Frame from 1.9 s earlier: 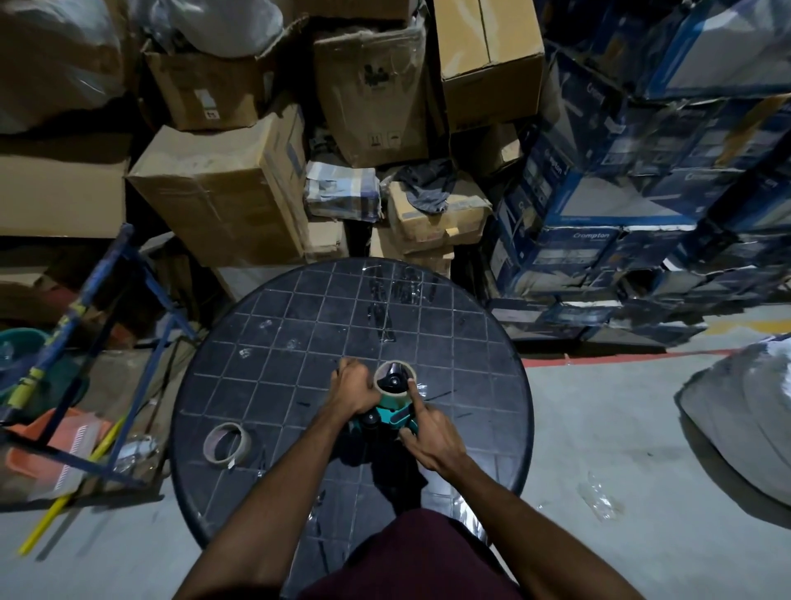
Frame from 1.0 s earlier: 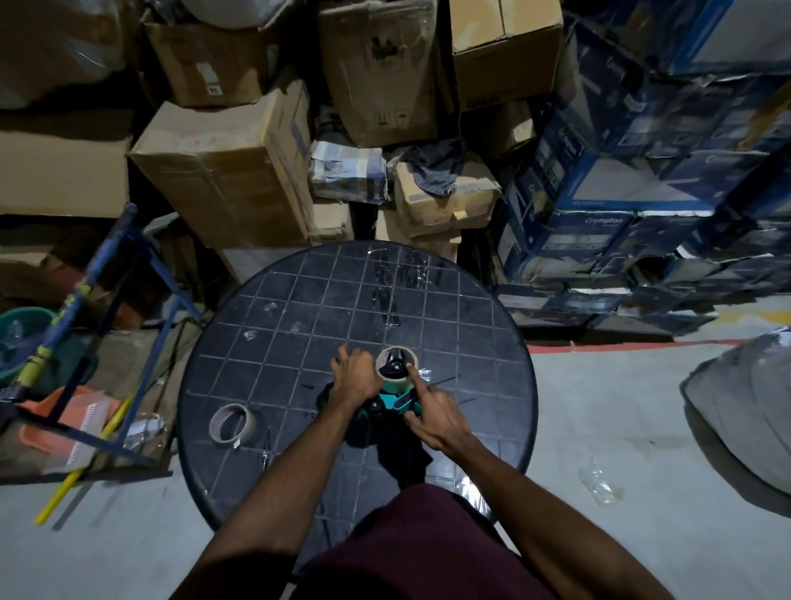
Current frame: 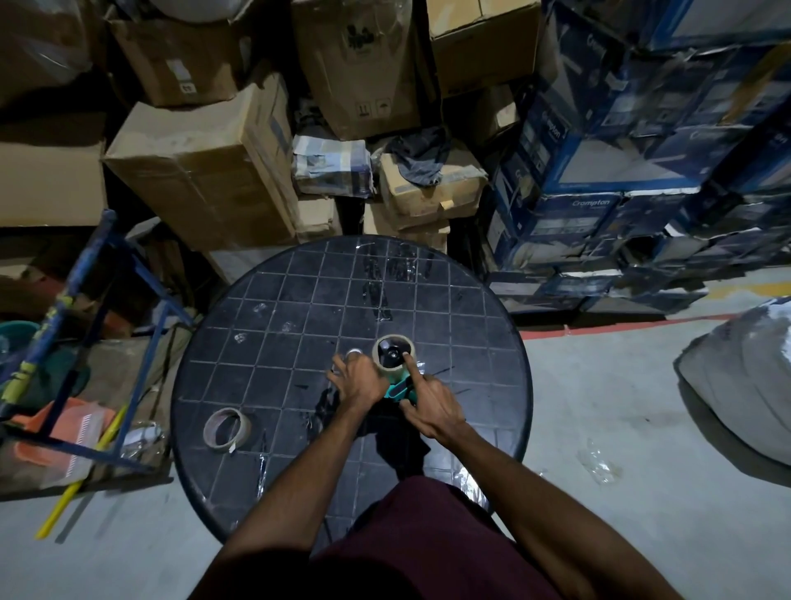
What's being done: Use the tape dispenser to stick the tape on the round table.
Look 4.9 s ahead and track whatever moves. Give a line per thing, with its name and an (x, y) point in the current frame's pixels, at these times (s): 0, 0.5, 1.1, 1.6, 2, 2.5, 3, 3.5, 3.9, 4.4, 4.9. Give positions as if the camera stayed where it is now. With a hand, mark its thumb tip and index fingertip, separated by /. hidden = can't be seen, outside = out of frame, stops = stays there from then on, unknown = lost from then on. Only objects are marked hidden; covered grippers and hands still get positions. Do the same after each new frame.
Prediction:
left hand: (391, 375)/(372, 374) (386, 382)/(380, 382) (387, 389)/(382, 372) (386, 386)/(387, 355) (392, 395)/(388, 382) (381, 397)/(379, 394) (380, 394)/(372, 399) (371, 377)/(364, 379) (370, 360)/(367, 362) (390, 358)/(377, 358) (372, 348)/(359, 353)
right hand: (404, 400)/(411, 350) (408, 404)/(416, 362) (391, 408)/(418, 378) (395, 407)/(418, 377) (399, 402)/(417, 376) (396, 394)/(427, 376) (397, 400)/(411, 390) (397, 388)/(410, 405) (392, 381)/(407, 403) (392, 379)/(404, 407) (391, 375)/(402, 403)

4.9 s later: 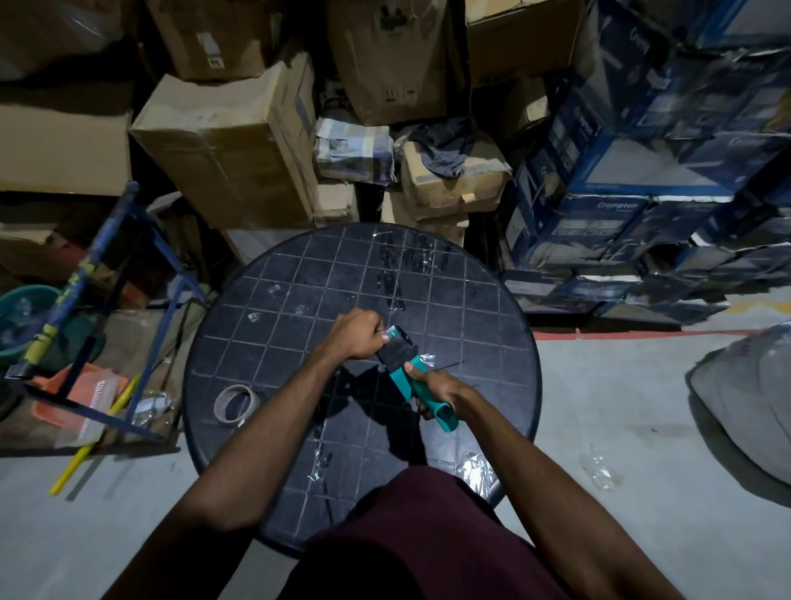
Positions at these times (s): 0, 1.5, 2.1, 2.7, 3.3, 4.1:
teal tape dispenser with tape roll: (403, 364) (397, 381) (404, 417) (449, 449) (408, 490) (382, 547)
left hand: (386, 337)/(372, 340) (401, 398)/(410, 408) (433, 450)/(431, 444) (479, 505)/(471, 488) (414, 569)/(411, 551) outside
right hand: (403, 365)/(412, 393) (405, 379)/(406, 376) (438, 411)/(433, 387) (493, 435)/(479, 477) (444, 502)/(435, 504) (419, 518)/(416, 517)

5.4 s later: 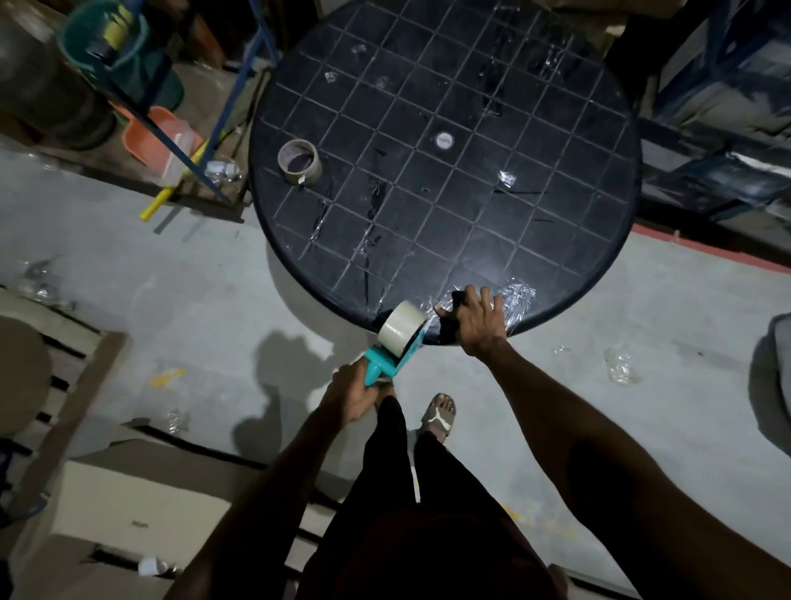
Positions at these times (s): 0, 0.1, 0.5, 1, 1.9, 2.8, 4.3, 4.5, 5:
teal tape dispenser with tape roll: (397, 344) (390, 356) (407, 366) (369, 383) (367, 352) (405, 249) (422, 121) (427, 125) (436, 126)
left hand: (374, 387)/(366, 369) (367, 401)/(360, 379) (374, 399)/(370, 378) (343, 427)/(344, 418) (368, 383)/(350, 377) (418, 305)/(401, 292) (420, 176)/(409, 155) (428, 174)/(420, 158) (441, 164)/(435, 153)
right hand: (456, 334)/(459, 317) (458, 333)/(461, 316) (450, 335)/(444, 312) (450, 342)/(433, 307) (459, 358)/(438, 311) (449, 257)/(460, 204) (444, 139)/(471, 97) (449, 140)/(472, 105) (456, 139)/(473, 113)

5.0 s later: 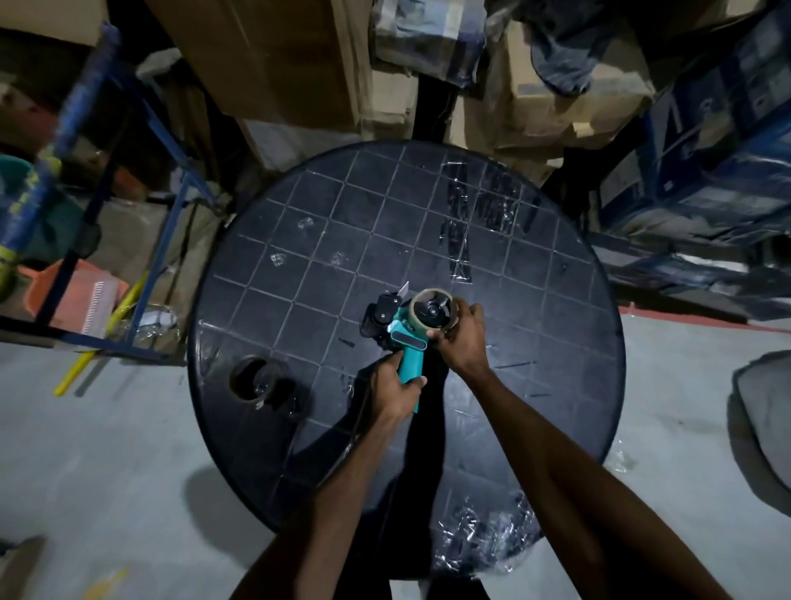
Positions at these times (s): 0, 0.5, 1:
teal tape dispenser with tape roll: (410, 325) (408, 317) (415, 308)
left hand: (425, 378)/(414, 360) (428, 365)/(413, 350) (430, 353)/(412, 337)
right hand: (434, 336)/(448, 304) (433, 324)/(446, 292) (443, 320)/(468, 288)

